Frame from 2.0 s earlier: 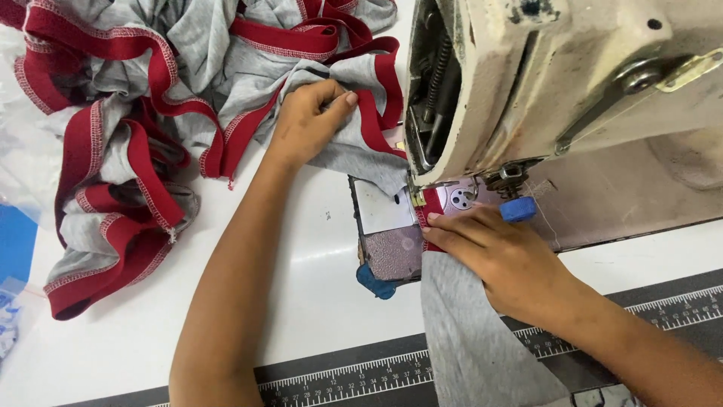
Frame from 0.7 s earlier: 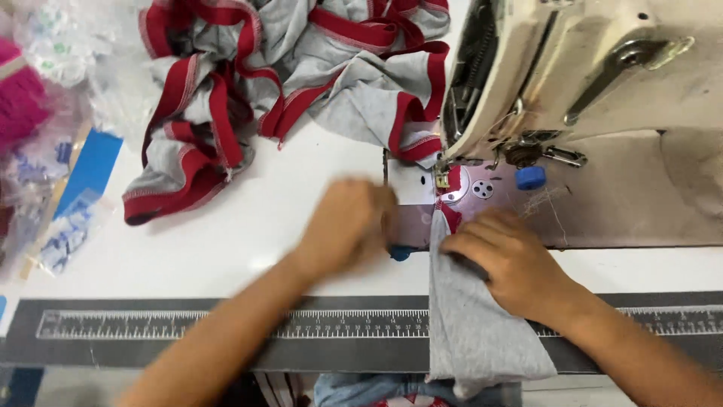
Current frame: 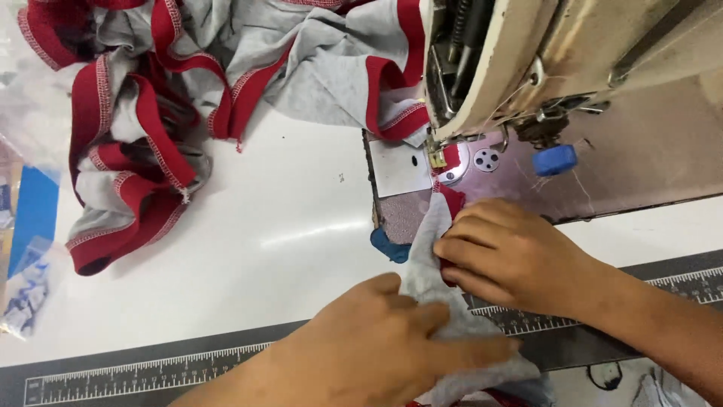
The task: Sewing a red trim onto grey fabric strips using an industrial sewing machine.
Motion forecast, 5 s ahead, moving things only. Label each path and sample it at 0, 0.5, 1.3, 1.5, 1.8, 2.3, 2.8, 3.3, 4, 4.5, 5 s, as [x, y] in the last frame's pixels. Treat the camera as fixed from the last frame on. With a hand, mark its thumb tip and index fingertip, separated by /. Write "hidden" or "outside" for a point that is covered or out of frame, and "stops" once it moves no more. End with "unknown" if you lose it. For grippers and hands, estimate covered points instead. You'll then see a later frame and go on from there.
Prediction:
grey fabric piece with red trim: [443, 300] [416, 278] [418, 314] [422, 307] [421, 305] [427, 301] [426, 292] [425, 286] [429, 322] [428, 328] [447, 311]
left hand: [442, 368]/[483, 351] [447, 380]/[416, 352] [436, 232]/[438, 197] [434, 227]/[437, 194] [428, 224]/[435, 189] [431, 212]/[432, 176] [425, 201]/[427, 168] [416, 191]/[419, 156] [423, 265]/[456, 214] [409, 267]/[431, 214] [411, 251]/[415, 208]
right hand: [443, 267]/[438, 253] [439, 261]/[448, 253] [464, 241]/[452, 199] [468, 242]/[453, 203] [471, 226]/[454, 198] [466, 213]/[460, 184] [463, 207]/[454, 172] [457, 197]/[443, 165] [473, 285]/[451, 271] [465, 274]/[440, 253] [496, 274]/[489, 262]

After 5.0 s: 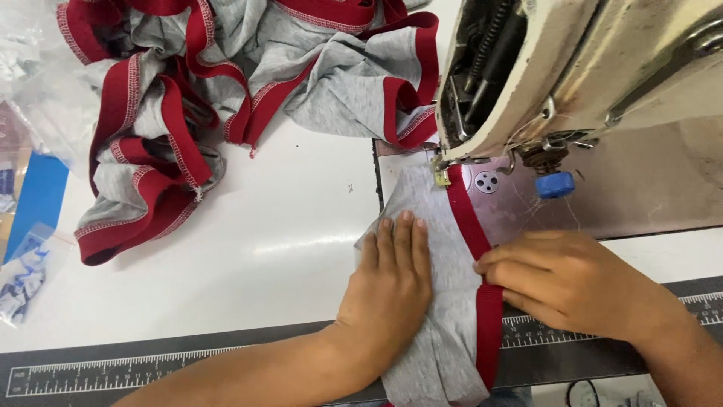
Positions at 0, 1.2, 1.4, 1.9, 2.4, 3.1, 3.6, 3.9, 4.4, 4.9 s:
grey fabric piece with red trim: [446, 322] [406, 289] [410, 305] [418, 270] [413, 285] [420, 251] [402, 207] [393, 209] [383, 182] [388, 167]
grey fabric piece with red trim: hidden hidden hidden hidden hidden hidden [479, 367] [479, 367] [479, 367] [544, 347]
left hand: [414, 263]/[421, 223] [374, 182]/[389, 154] [408, 252]/[416, 239] [328, 271]/[351, 226] [432, 301]/[442, 243] [419, 240]/[429, 187] [404, 190]/[416, 145] [398, 185]/[410, 145] [451, 229]/[416, 157] [449, 254]/[432, 180]
right hand: [495, 290]/[489, 278] [460, 217]/[454, 206] [452, 261]/[455, 228] [454, 285]/[450, 297] [503, 317]/[505, 318] [490, 257]/[481, 256] [470, 207]/[456, 203] [465, 199]/[459, 194] [449, 283]/[449, 276] [507, 312]/[511, 291]

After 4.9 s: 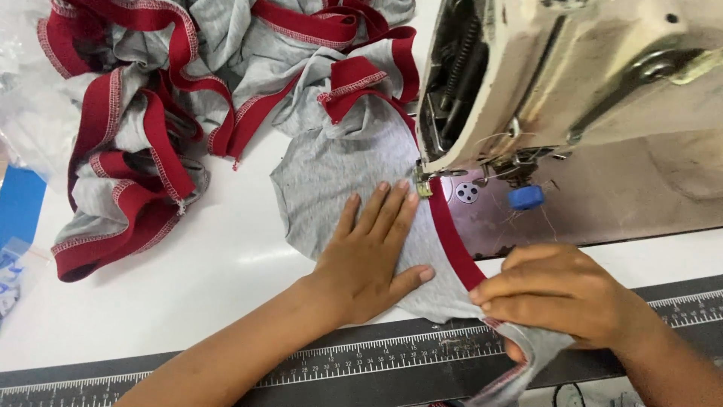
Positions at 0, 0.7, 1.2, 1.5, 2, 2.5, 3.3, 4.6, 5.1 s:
grey fabric piece with red trim: [367, 192] [358, 177] [365, 145] [364, 131] [364, 119] stops
grey fabric piece with red trim: [522, 362] [493, 352] [478, 338] [471, 334] [462, 332] [463, 340] [425, 318] [425, 327] [420, 316]
left hand: [433, 268]/[415, 195] [421, 225]/[396, 153] [399, 184]/[393, 118] [392, 158]/[385, 94] [389, 145]/[381, 87] [380, 196]/[389, 165] [409, 363]/[410, 346] [409, 273]/[391, 259] [391, 257]/[377, 274]
right hand: [487, 327]/[491, 307] [473, 277]/[468, 267] [472, 239]/[447, 242] [479, 246]/[441, 229] [455, 254]/[438, 232] [449, 276]/[432, 239] [449, 287]/[438, 271] [448, 292]/[441, 283] [454, 288]/[455, 286]

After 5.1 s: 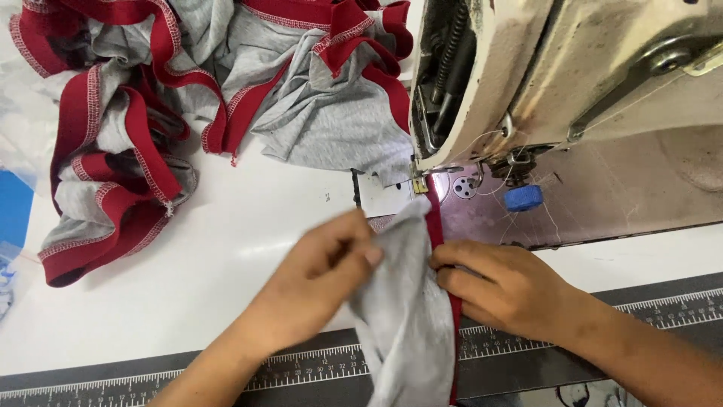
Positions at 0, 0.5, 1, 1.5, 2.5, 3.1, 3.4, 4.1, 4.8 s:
grey fabric piece with red trim: [407, 311] [395, 317] [402, 329] [401, 324] [382, 284] [402, 313] [420, 310] [405, 291] [383, 227]
left hand: [376, 251]/[361, 269] [383, 241]/[387, 218] [428, 271]/[423, 214] [423, 269]/[418, 211] [369, 207]/[375, 162] [426, 261]/[438, 211] [429, 297]/[433, 233] [411, 258]/[416, 202] [376, 176]/[385, 138]
right hand: [444, 281]/[445, 279] [444, 277]/[432, 254] [461, 263]/[463, 259] [461, 259]/[460, 255] [452, 222]/[440, 216] [438, 277]/[438, 236] [476, 302]/[455, 285] [481, 284]/[445, 261] [482, 263]/[437, 248]

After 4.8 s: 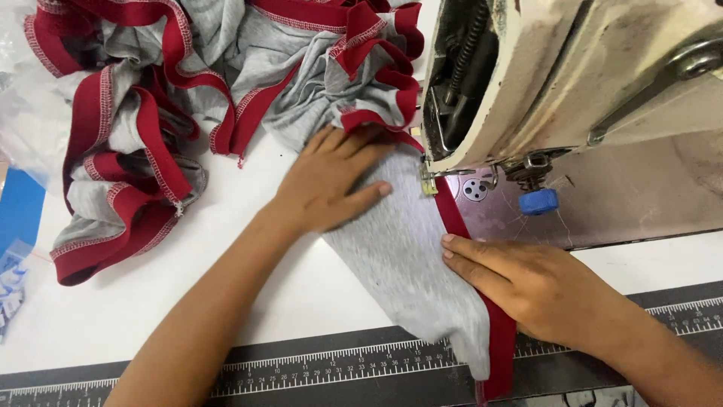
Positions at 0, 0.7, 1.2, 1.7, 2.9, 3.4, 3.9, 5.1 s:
grey fabric piece with red trim: [401, 237] [383, 173] [367, 127] [361, 119] [277, 39] [336, 82] stops
grey fabric piece with red trim: hidden [496, 380] [483, 354] [463, 331] hidden hidden [410, 320] [390, 301]
left hand: [390, 184]/[398, 145] [357, 107]/[361, 79] [331, 62]/[349, 23] [312, 36]/[318, 9] [332, 117]/[316, 88] unknown
right hand: [496, 273]/[450, 257] [454, 312]/[452, 256] [448, 289]/[446, 252] [464, 269]/[446, 251] unknown

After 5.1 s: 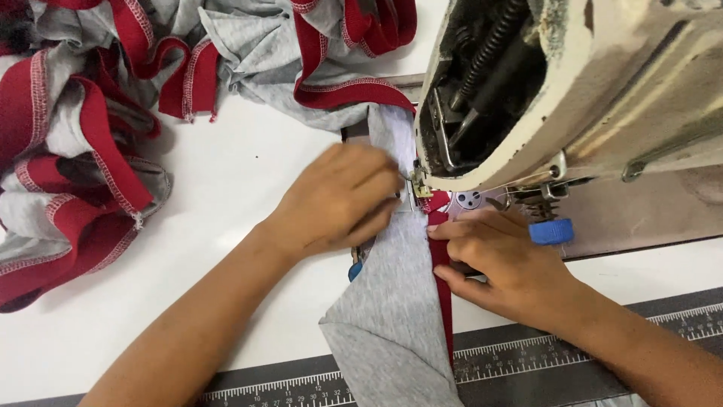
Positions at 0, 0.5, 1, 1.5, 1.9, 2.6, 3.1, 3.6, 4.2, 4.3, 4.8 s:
grey fabric piece with red trim: [395, 317] [408, 333] [425, 344] [425, 338] [427, 330] [420, 308] [419, 319] [385, 349] [398, 369] [414, 380] [441, 362]
left hand: [391, 199]/[385, 194] [427, 248]/[413, 259] [410, 283]/[430, 230] [405, 259]/[427, 219] [417, 255]/[421, 206] [392, 230]/[401, 186] [374, 216]/[399, 174] outside [452, 344]/[456, 263] [447, 360]/[451, 274] [433, 357]/[430, 273]
right hand: [437, 272]/[450, 259] [446, 256]/[444, 236] [456, 253]/[450, 245] [447, 245]/[445, 231] [445, 237]/[437, 217] [445, 231]/[434, 200] [444, 236]/[431, 199] outside/[453, 400] [473, 381]/[451, 326] outside/[459, 356] outside/[485, 361]

